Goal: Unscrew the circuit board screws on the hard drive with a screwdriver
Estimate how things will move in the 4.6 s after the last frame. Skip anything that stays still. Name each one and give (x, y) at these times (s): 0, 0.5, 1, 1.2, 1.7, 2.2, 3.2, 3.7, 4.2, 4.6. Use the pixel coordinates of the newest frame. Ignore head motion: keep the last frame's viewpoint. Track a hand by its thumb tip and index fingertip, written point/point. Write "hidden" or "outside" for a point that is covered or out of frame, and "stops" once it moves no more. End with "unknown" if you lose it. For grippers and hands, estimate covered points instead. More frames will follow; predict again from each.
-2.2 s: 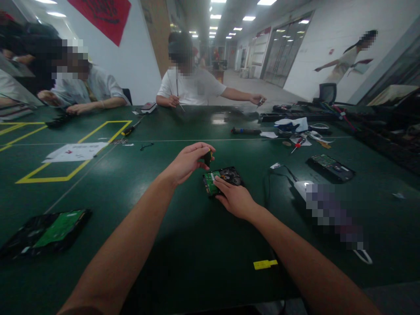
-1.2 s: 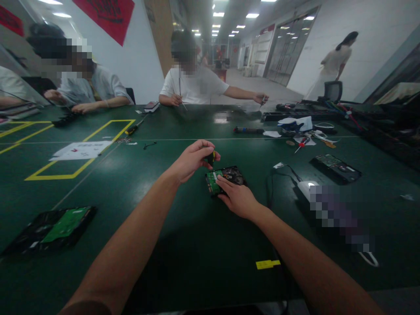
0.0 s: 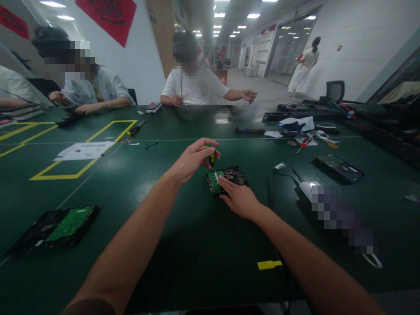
black and yellow screwdriver: (212, 161) (211, 161) (212, 160) (212, 160) (212, 159) (211, 160) (251, 161) (254, 161) (246, 166) (244, 168)
hard drive with green circuit board: (226, 180) (226, 180) (226, 180) (227, 181) (226, 180) (226, 180) (231, 180) (228, 181) (213, 183) (209, 188)
left hand: (215, 149)/(219, 145) (216, 148)/(218, 151) (214, 148)/(217, 149) (214, 147)/(218, 149) (218, 150)/(220, 149) (218, 151)/(220, 148) (239, 175)/(233, 148) (222, 196)/(219, 168) (211, 201)/(201, 171) (208, 212)/(200, 180)
right hand: (222, 195)/(217, 180) (222, 195)/(217, 181) (222, 194)/(217, 180) (222, 195)/(217, 180) (222, 194)/(217, 181) (222, 195)/(217, 180) (248, 165)/(248, 150) (247, 164)/(248, 164) (240, 171)/(241, 170) (239, 171)/(241, 171)

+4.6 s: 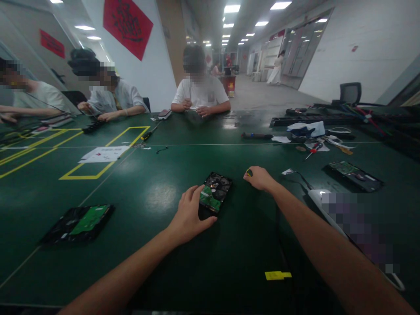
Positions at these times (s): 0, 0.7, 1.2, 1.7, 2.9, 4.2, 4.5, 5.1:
black and yellow screwdriver: (250, 173) (247, 191) (245, 191) (245, 192) (258, 167) (257, 173) stops
hard drive with green circuit board: (215, 192) (221, 187) (222, 184) (222, 182) (221, 181) (221, 188) stops
left hand: (213, 216)/(206, 184) (223, 205)/(225, 188) (221, 202)/(223, 187) (219, 201)/(222, 188) (216, 193)/(210, 177) (212, 183)/(208, 173) (220, 214)/(212, 179) (223, 212)/(218, 176)
right hand: (245, 176)/(247, 176) (238, 189)/(237, 190) (239, 189)/(238, 190) (241, 190)/(236, 189) (251, 167)/(252, 158) (253, 179)/(258, 162) (253, 181)/(260, 161) (252, 181)/(262, 162)

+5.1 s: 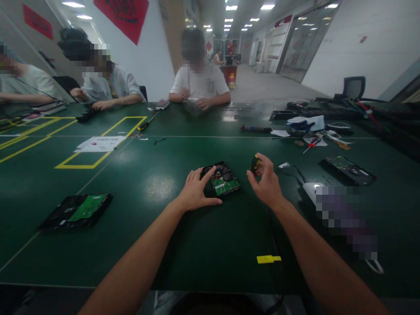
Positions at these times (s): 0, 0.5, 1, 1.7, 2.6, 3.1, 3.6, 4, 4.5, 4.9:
black and yellow screwdriver: (254, 164) (262, 161) (262, 161) (258, 162) (255, 163) stops
hard drive with green circuit board: (221, 179) (226, 175) stops
left hand: (219, 201)/(215, 167) (225, 197)/(225, 173) (226, 198)/(232, 185) (227, 194)/(232, 182) (227, 193)/(232, 183) (225, 192)/(231, 183) stops
right hand: (249, 173)/(259, 153) (256, 169)/(270, 150) (257, 168)/(272, 150) (254, 169)/(266, 151) (252, 170)/(260, 151) (251, 168)/(259, 150) stops

